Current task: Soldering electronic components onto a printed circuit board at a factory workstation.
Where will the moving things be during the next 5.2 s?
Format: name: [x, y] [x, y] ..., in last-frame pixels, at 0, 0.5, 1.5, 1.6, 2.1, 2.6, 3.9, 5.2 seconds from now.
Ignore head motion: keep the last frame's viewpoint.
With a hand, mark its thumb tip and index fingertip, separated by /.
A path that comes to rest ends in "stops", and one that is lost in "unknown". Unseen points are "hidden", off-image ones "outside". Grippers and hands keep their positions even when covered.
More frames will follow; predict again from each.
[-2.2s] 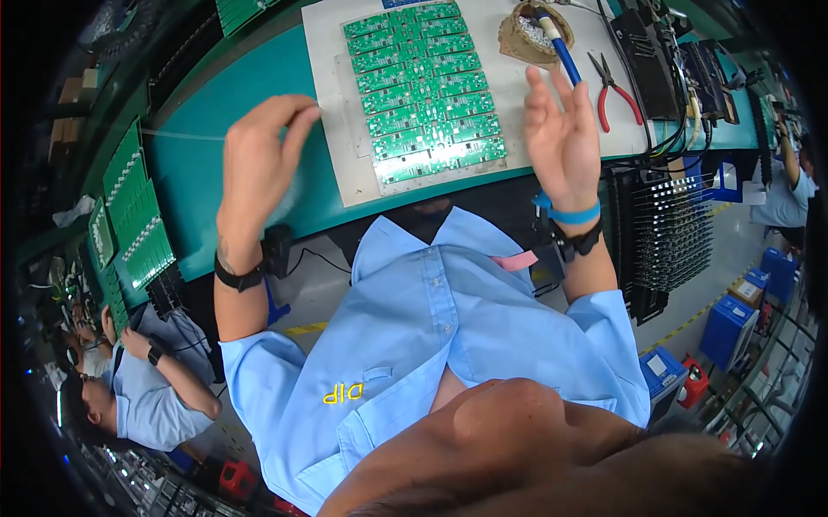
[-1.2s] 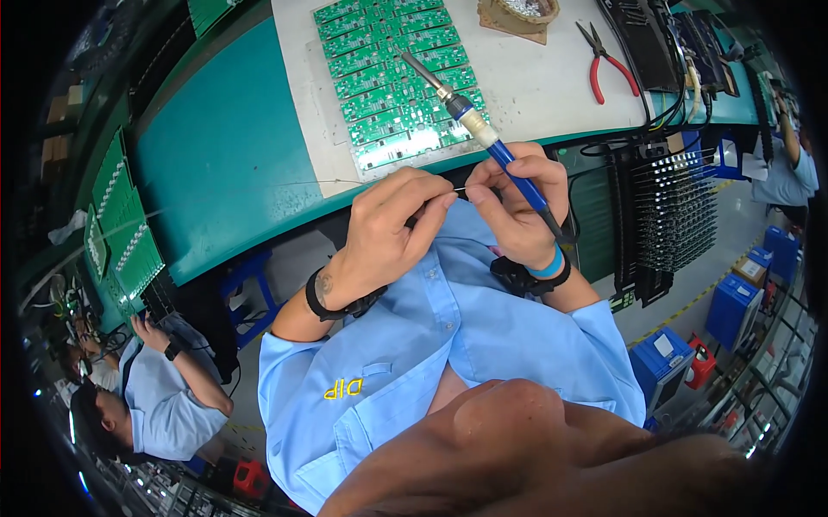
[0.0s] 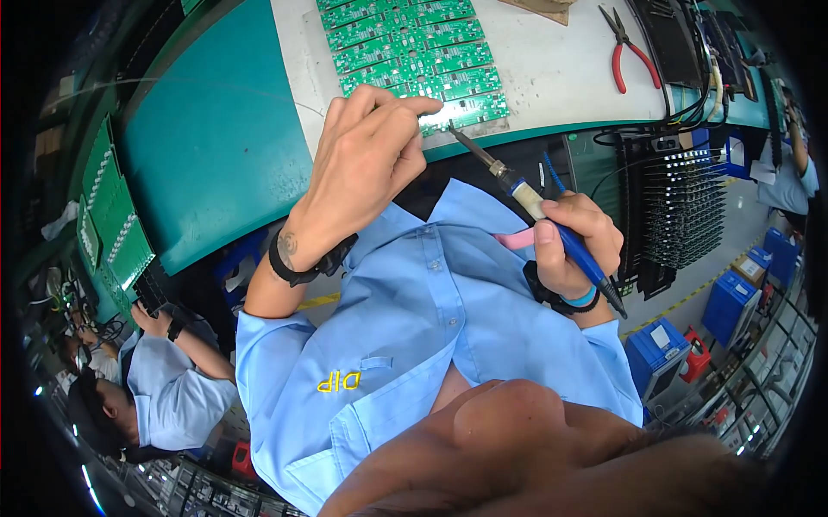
blue-handled soldering iron: [529, 200] [518, 190] [513, 189] [513, 189] [513, 193] [520, 196] [508, 171] [506, 174]
left hand: [412, 144]/[408, 140] [409, 149]/[406, 146] [415, 147]/[408, 147] [416, 147]/[408, 147] [418, 146]/[412, 146] [416, 148]/[412, 146] [408, 135]/[415, 121] unknown
right hand: [533, 219]/[551, 204] [523, 211]/[539, 195] [522, 212]/[534, 195] [521, 213]/[535, 195] [520, 216]/[536, 200] [529, 217]/[544, 201] [520, 199]/[534, 179] [521, 202]/[534, 183]

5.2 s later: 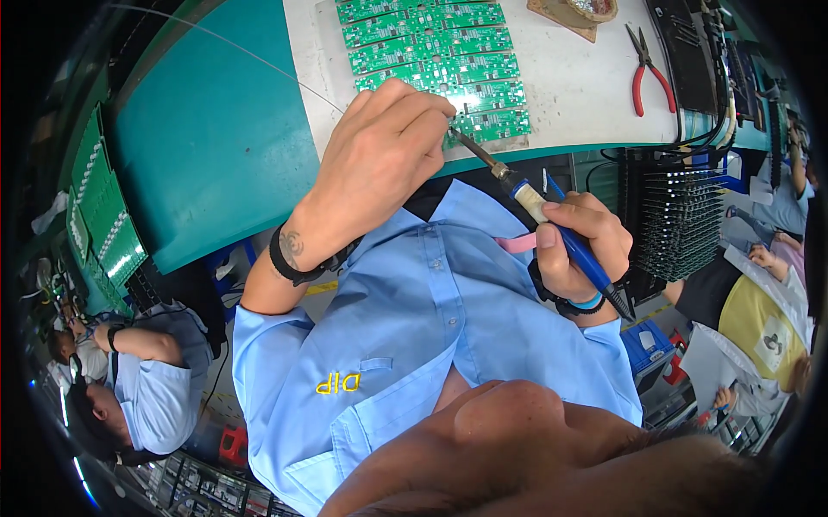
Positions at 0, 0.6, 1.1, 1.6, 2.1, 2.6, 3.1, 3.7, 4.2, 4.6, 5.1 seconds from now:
blue-handled soldering iron: [532, 202] [548, 194] [539, 182] [532, 180] [532, 184] [534, 187] [537, 189] [598, 54] [550, 183] [543, 182] [553, 183]
thin silver solder wire: hidden [243, 88] [282, 39] [256, 51] [272, 42] [256, 52] [268, 37] [219, 49] [276, 18] [247, 31] [271, 19]
right hand: [537, 224]/[552, 206] [554, 214]/[567, 196] [545, 203]/[558, 182] [539, 202]/[554, 183] [536, 204]/[552, 188] [534, 207]/[552, 192] [539, 208]/[557, 193] [606, 104]/[613, 84] [567, 199]/[578, 186] [556, 201]/[568, 185] [565, 201]/[577, 190]

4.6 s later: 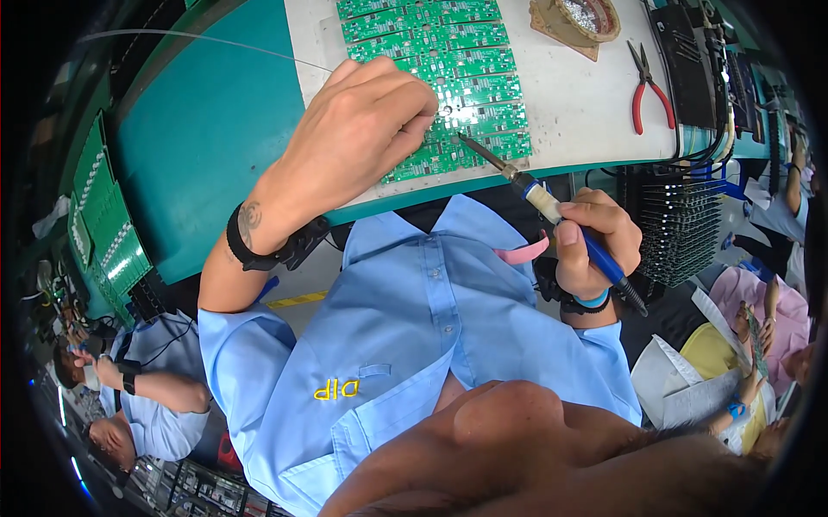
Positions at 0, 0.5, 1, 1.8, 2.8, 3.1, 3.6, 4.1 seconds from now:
blue-handled soldering iron: [543, 203] [553, 204] [536, 193] [529, 193] [529, 197] [530, 197] [543, 190] [541, 176]
thin silver solder wire: [252, 48] [276, 36] [256, 43] [257, 47] [263, 47] [262, 45] [246, 60] [249, 67]
left hand: [421, 122]/[419, 117] [419, 130]/[422, 122] [414, 130]/[423, 121] [423, 134]/[426, 122] [425, 137]/[433, 121] [427, 138]/[435, 122] [422, 116]/[425, 104] [419, 112]/[433, 97]
right hand: [556, 222]/[568, 205] [564, 222]/[576, 211] [547, 214]/[560, 197] [538, 209]/[549, 200] [541, 218]/[554, 202] [543, 219]/[554, 204] [556, 214]/[567, 197] [549, 195]/[564, 180]

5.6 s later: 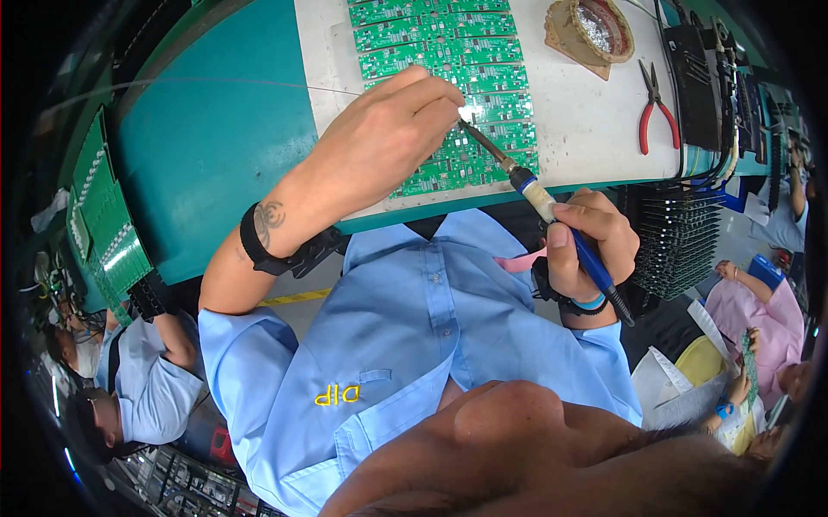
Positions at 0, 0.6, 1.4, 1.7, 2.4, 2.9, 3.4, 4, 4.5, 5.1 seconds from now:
blue-handled soldering iron: [540, 200] [572, 183] [580, 157] [577, 155] [551, 187] [539, 182] [534, 182] [534, 184] [537, 186] [555, 180]
thin silver solder wire: [259, 83] [234, 65] [235, 73] [249, 43] [263, 57] [258, 81] [263, 68] [261, 67] [261, 56] [259, 58]
left hand: [437, 132]/[446, 119] [419, 116]/[425, 101] [419, 87]/[414, 79] [418, 78]/[412, 70] [424, 114]/[440, 102] [422, 114]/[442, 102] [420, 117]/[430, 105] [427, 119]/[439, 103] [431, 118]/[435, 108] [428, 98]/[430, 86]
right hand: [550, 222]/[563, 207] [585, 204]/[595, 187] [595, 190]/[595, 159] [589, 189]/[590, 158] [562, 209]/[571, 192] [548, 205]/[561, 191] [544, 204]/[556, 191] [547, 207]/[558, 192] [546, 209]/[559, 196] [567, 201]/[578, 187]

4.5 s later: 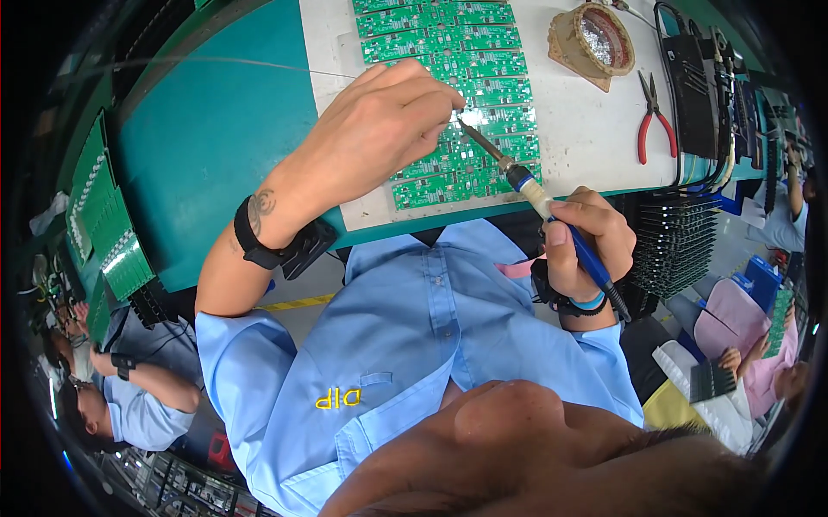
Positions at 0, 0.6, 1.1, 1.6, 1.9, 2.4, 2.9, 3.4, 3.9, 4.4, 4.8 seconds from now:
blue-handled soldering iron: [537, 198] [554, 191] [545, 176] [539, 176] [538, 177] [539, 181] [542, 184] [634, 130] [558, 177] [543, 176] [542, 176]
thin silver solder wire: [265, 65] [264, 67] [257, 56] [256, 63] [256, 53] [256, 66] [255, 50] [270, 63] [286, 75] [277, 50] [258, 38]
left hand: [434, 129]/[438, 119] [431, 110]/[434, 99] [432, 106]/[445, 93] [429, 113]/[442, 96] [435, 111]/[438, 103] [434, 113]/[436, 105] [435, 113]/[437, 105] [412, 63]/[405, 55] [429, 112]/[446, 97] stops
right hand: [546, 220]/[559, 207] [566, 212]/[577, 199] [558, 197]/[568, 184] [548, 198]/[561, 184] [546, 199]/[561, 186] [555, 203]/[561, 187] [551, 203]/[566, 191] [620, 165]/[633, 150] [576, 197]/[578, 176] [554, 192]/[559, 177] [553, 194]/[559, 179]

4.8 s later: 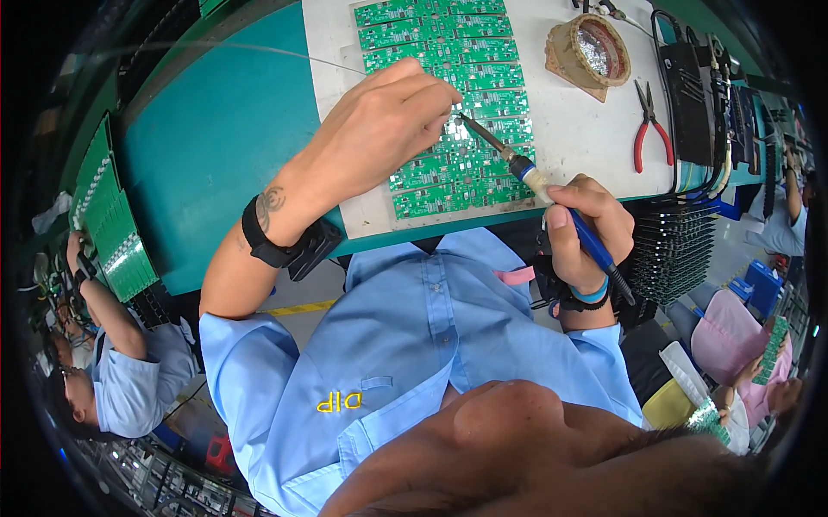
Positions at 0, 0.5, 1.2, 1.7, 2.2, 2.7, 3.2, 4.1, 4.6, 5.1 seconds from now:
blue-handled soldering iron: [540, 186] [565, 188] [619, 118] [609, 143] [573, 187] [549, 183] [549, 182] [531, 174] stops
thin silver solder wire: [265, 48] hidden hidden hidden [262, 18] [273, 37] [278, 16] [305, 12] [311, 15] [322, 10]
left hand: [433, 121]/[447, 107] [414, 88]/[407, 78] [384, 224]/[380, 221] [348, 119]/[330, 109] [428, 93]/[427, 85] [422, 113]/[436, 101] [421, 113]/[439, 101] [424, 114]/[436, 103] [428, 117]/[435, 104] [433, 115]/[435, 107]
right hand: [550, 203]/[556, 189] [578, 210]/[578, 191] [610, 157]/[619, 134] [607, 178]/[620, 153] [587, 214]/[590, 192] [559, 203]/[571, 190] [559, 205]/[571, 190] [545, 194]/[551, 182] stops

